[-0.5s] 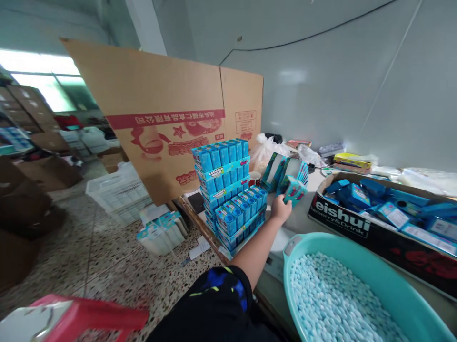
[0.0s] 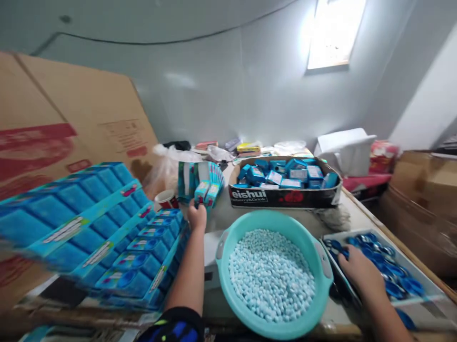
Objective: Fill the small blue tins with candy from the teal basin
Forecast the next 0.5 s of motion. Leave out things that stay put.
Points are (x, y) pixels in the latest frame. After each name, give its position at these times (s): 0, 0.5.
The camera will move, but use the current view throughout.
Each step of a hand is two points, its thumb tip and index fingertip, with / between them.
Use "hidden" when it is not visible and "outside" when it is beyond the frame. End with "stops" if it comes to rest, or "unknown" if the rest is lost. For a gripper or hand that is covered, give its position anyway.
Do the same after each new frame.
teal cardboard display tray: (201, 193) (192, 191)
left hand: (202, 203)/(201, 198) (200, 190)/(194, 190)

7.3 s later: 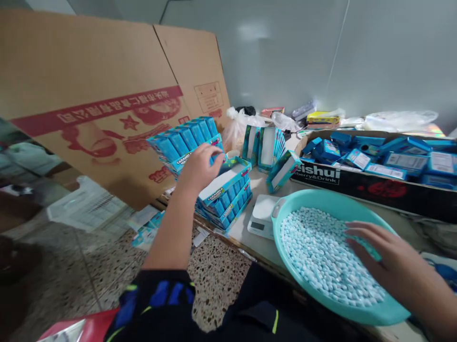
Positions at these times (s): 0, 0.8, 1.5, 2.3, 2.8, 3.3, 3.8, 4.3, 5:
small blue candy tin: hidden hidden hidden hidden (359, 149) (361, 126) (319, 213) (329, 229) (309, 210)
left hand: (223, 159)/(223, 156) (232, 169)/(232, 166) (223, 168)/(224, 166) (319, 145)/(321, 141) (354, 158)/(360, 149) (364, 123)/(354, 121) (309, 214)/(309, 211) (322, 244)/(332, 219) (313, 218)/(304, 208)
right hand: (348, 241)/(340, 237) (312, 254)/(306, 255) (313, 276)/(307, 276) (304, 258)/(308, 256) (312, 265)/(312, 259) (310, 260)/(313, 255) (321, 235)/(324, 234) (326, 229)/(312, 226) (314, 224)/(321, 219)

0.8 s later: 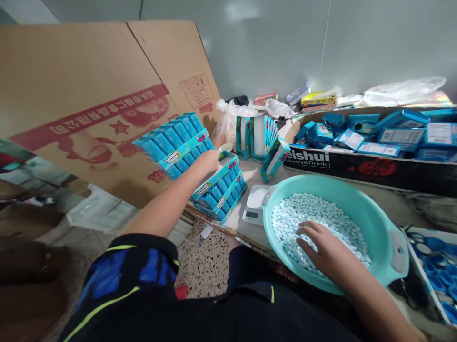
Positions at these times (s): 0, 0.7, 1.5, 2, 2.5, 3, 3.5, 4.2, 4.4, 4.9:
teal cardboard display tray: (218, 169) (214, 171) (208, 170) stops
small blue candy tin: hidden hidden hidden (350, 131) (343, 107) (301, 200) (313, 214) (295, 197) (298, 201) (296, 187)
left hand: (222, 164)/(223, 161) (214, 164)/(215, 161) (304, 132)/(307, 127) (345, 141)/(351, 130) (345, 104)/(337, 102) (287, 202)/(294, 199) (307, 228)/(315, 204) (297, 205)/(291, 196) (300, 209)/(293, 199) (300, 194)/(293, 184)
right hand: (299, 238)/(294, 240) (302, 259)/(297, 259) (292, 243)/(298, 240) (302, 248)/(303, 243) (298, 244)/(303, 239) (306, 220)/(311, 219) (309, 214)/(298, 213) (304, 210)/(312, 205) (306, 245)/(313, 231) (286, 253)/(290, 227)

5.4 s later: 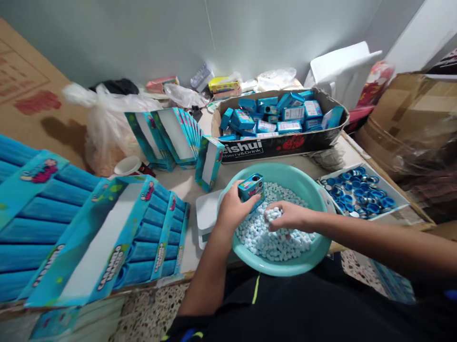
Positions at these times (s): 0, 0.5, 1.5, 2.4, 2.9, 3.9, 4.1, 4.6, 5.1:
small blue candy tin: (256, 197) (258, 203) (267, 203) (264, 201) (263, 197) (259, 198) (254, 192) stops
right hand: (270, 231)/(268, 224) (261, 192)/(267, 183) (284, 170)/(281, 182) (288, 175)/(267, 180) (271, 186)/(260, 176) (268, 198)/(252, 178) (270, 192)/(268, 182) (260, 255)/(250, 225) (282, 265)/(264, 242)

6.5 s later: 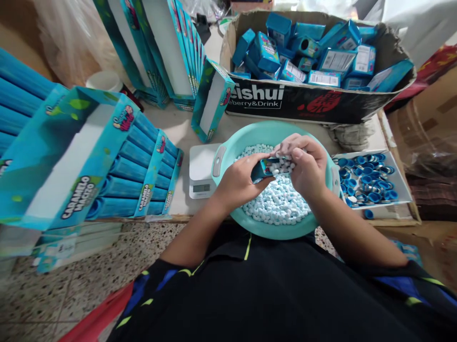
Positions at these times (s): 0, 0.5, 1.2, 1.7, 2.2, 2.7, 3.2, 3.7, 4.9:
small blue candy tin: (264, 169) (261, 158) (264, 157) (259, 163) (191, 143) (196, 158) (196, 158) (196, 158) (279, 169)
left hand: (273, 180)/(272, 157) (271, 168)/(264, 149) (268, 169)/(263, 149) (268, 169)/(263, 151) (201, 148)/(185, 131) (203, 191)/(195, 184) (281, 234)/(268, 225) (243, 202)/(229, 197) (289, 178)/(285, 156)
right hand: (292, 150)/(287, 158) (272, 162)/(266, 154) (286, 148)/(278, 141) (275, 166)/(261, 136) (259, 204)/(258, 185) (265, 214)/(257, 196) (275, 216)/(274, 203) (271, 212)/(271, 204) (310, 133)/(306, 142)

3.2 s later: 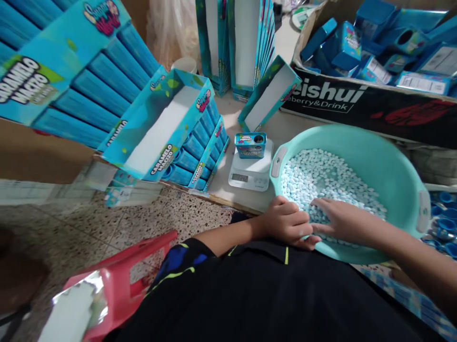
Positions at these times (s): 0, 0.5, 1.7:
small blue candy tin: (250, 145) (250, 145) (336, 176)
left hand: (315, 245)/(301, 231) (285, 200)/(272, 191) (345, 190)/(349, 164)
right hand: (309, 224)/(309, 211) (305, 218)/(305, 211) (405, 143)/(389, 154)

